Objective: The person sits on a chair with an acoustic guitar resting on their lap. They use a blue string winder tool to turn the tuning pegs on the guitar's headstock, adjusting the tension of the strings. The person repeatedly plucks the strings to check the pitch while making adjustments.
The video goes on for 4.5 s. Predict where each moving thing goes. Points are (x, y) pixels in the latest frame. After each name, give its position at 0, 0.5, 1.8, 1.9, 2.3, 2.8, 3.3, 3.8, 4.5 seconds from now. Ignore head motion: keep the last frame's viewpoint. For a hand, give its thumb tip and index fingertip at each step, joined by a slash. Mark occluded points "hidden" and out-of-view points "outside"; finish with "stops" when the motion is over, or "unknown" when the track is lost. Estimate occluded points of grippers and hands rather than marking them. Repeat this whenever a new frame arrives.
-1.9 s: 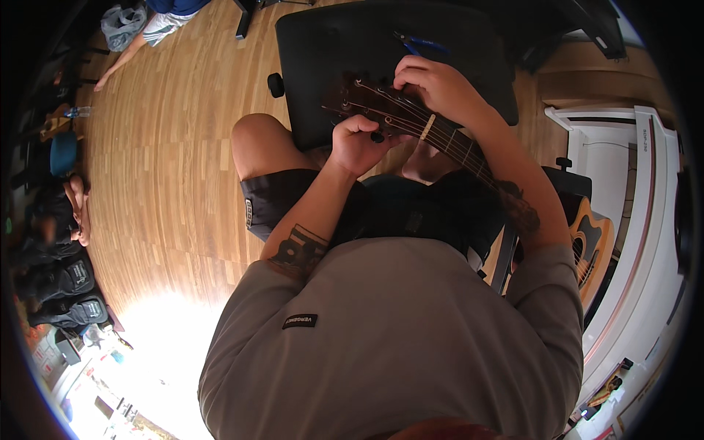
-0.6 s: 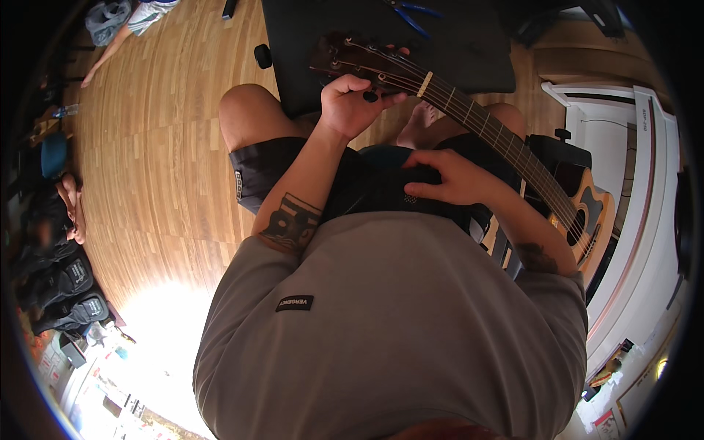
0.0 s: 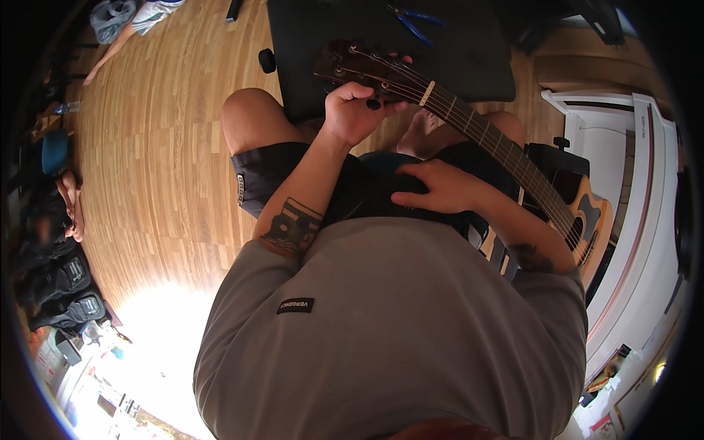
acoustic guitar: (508, 155) (509, 156) (488, 138) (488, 138) (489, 139) (483, 140) (491, 148) (500, 157) (497, 156)
left hand: (366, 88)/(393, 56) (366, 89)/(393, 56) (371, 85)/(381, 65) (371, 86)/(384, 66) (369, 84)/(387, 65) (339, 80)/(317, 55) (377, 56)/(380, 53) (398, 70)/(401, 69) (389, 66)/(391, 71)
right hand: (396, 200)/(406, 182) (393, 197)/(408, 179) (406, 59)/(393, 53) (408, 58)/(395, 53) (391, 48)/(402, 64) (390, 55)/(400, 64) (397, 67)/(391, 66) (399, 159)/(395, 128) (433, 115)/(426, 87)

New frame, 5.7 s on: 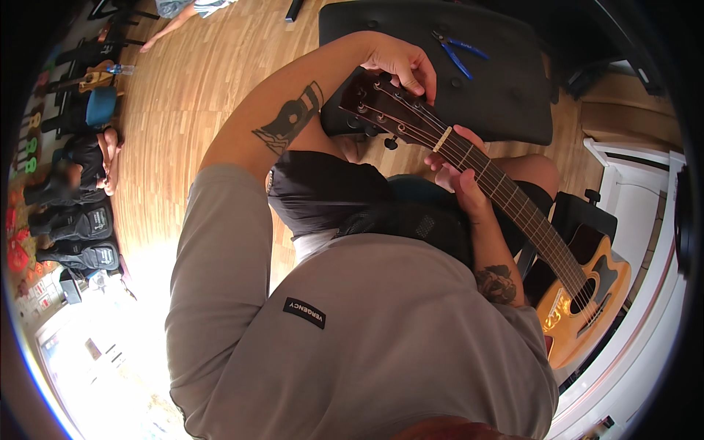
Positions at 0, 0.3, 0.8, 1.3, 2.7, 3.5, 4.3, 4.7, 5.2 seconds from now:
acoustic guitar: (516, 203) (516, 207) (519, 210) (521, 216) (526, 223) (516, 210) stops
left hand: (421, 100)/(427, 103) (426, 106)/(427, 109) (423, 98)/(426, 104) (424, 103)/(419, 104) (414, 103)/(410, 107) (423, 101)/(408, 94) (424, 108)/(418, 109) stops
right hand: (470, 173)/(455, 125) (467, 174)/(454, 128) (461, 172)/(453, 127) (457, 175)/(452, 130) (449, 177)/(446, 133) stops

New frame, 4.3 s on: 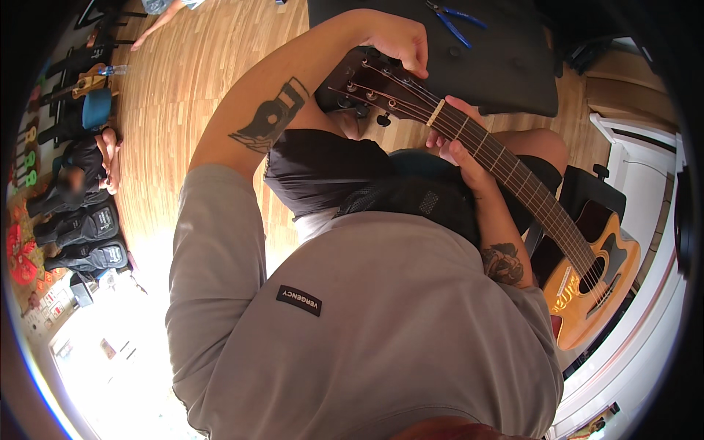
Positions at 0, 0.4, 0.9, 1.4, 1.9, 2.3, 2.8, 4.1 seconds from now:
left hand: (420, 78)/(415, 80) (416, 72)/(411, 75) (414, 76)/(410, 78) (413, 76)/(402, 74) (417, 77)/(395, 73) (421, 75)/(402, 77) (414, 77)/(395, 72) (423, 77)/(424, 74)
right hand: (451, 142)/(447, 98) (452, 142)/(447, 97) (450, 142)/(446, 97) (448, 146)/(445, 100) (448, 141)/(445, 96) (447, 144)/(444, 99) (444, 144)/(444, 99) (422, 177)/(425, 153)

